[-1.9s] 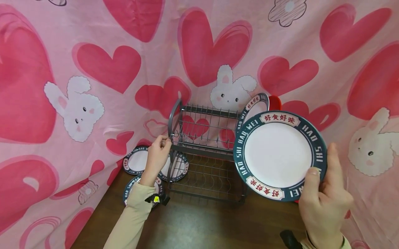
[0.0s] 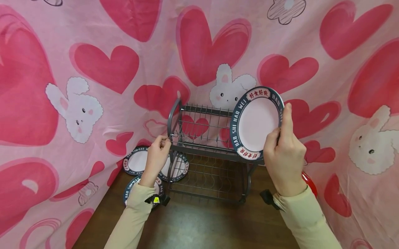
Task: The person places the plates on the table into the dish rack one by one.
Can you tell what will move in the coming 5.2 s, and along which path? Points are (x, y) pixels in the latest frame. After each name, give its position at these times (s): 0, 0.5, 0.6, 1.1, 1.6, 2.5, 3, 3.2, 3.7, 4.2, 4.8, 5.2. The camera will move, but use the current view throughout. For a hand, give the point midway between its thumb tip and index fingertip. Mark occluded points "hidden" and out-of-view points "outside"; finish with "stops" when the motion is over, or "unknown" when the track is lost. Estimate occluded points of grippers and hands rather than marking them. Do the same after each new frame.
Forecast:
white plate with teal lettered rim: (257, 124) (255, 116) (253, 115) (249, 115) (244, 115) (241, 117) stops
right hand: (282, 115) (275, 105) (273, 104) (263, 101) (256, 98) (251, 100) (251, 99) (251, 99) (257, 101) (255, 101) (258, 111) (262, 122)

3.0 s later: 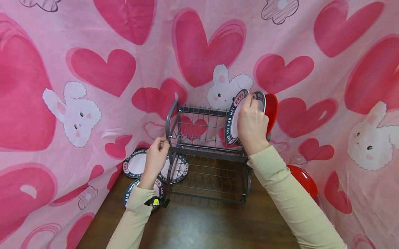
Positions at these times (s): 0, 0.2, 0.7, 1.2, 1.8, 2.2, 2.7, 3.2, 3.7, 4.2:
right hand: (247, 98) (247, 98) (254, 100) (251, 100) (254, 110) (259, 121) (267, 132) (274, 140) (283, 153) (287, 163)

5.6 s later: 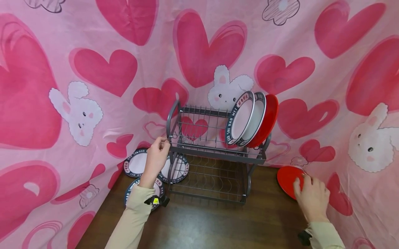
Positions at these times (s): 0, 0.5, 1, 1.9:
right hand: (304, 181) (311, 187) (317, 189) (310, 197)

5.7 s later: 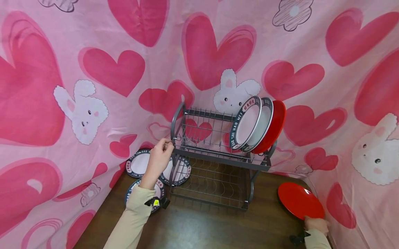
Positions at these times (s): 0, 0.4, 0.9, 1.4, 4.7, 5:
red plate: (301, 202) (301, 202) (300, 204) (299, 203) hidden (308, 196)
right hand: (318, 226) (315, 227) (317, 224) (315, 219) unknown

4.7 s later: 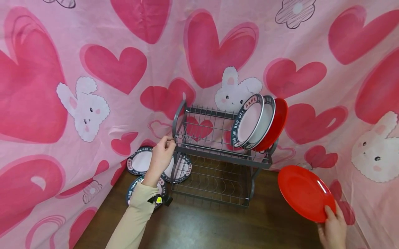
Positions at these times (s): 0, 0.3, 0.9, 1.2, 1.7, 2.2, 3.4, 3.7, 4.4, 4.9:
red plate: hidden (308, 193) (312, 194) (316, 194) (321, 192) (326, 190) (323, 182) (323, 179) (314, 169) (308, 161)

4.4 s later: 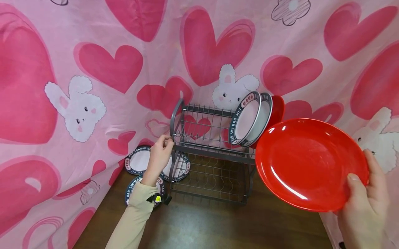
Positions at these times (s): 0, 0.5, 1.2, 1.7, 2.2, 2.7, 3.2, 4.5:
red plate: (311, 165) (305, 157) (291, 144) (276, 136) (265, 125) (255, 117) (247, 112) (234, 115)
right hand: (361, 164) (353, 154) (333, 137) (314, 125) (297, 111) (280, 101) (266, 94) (241, 96)

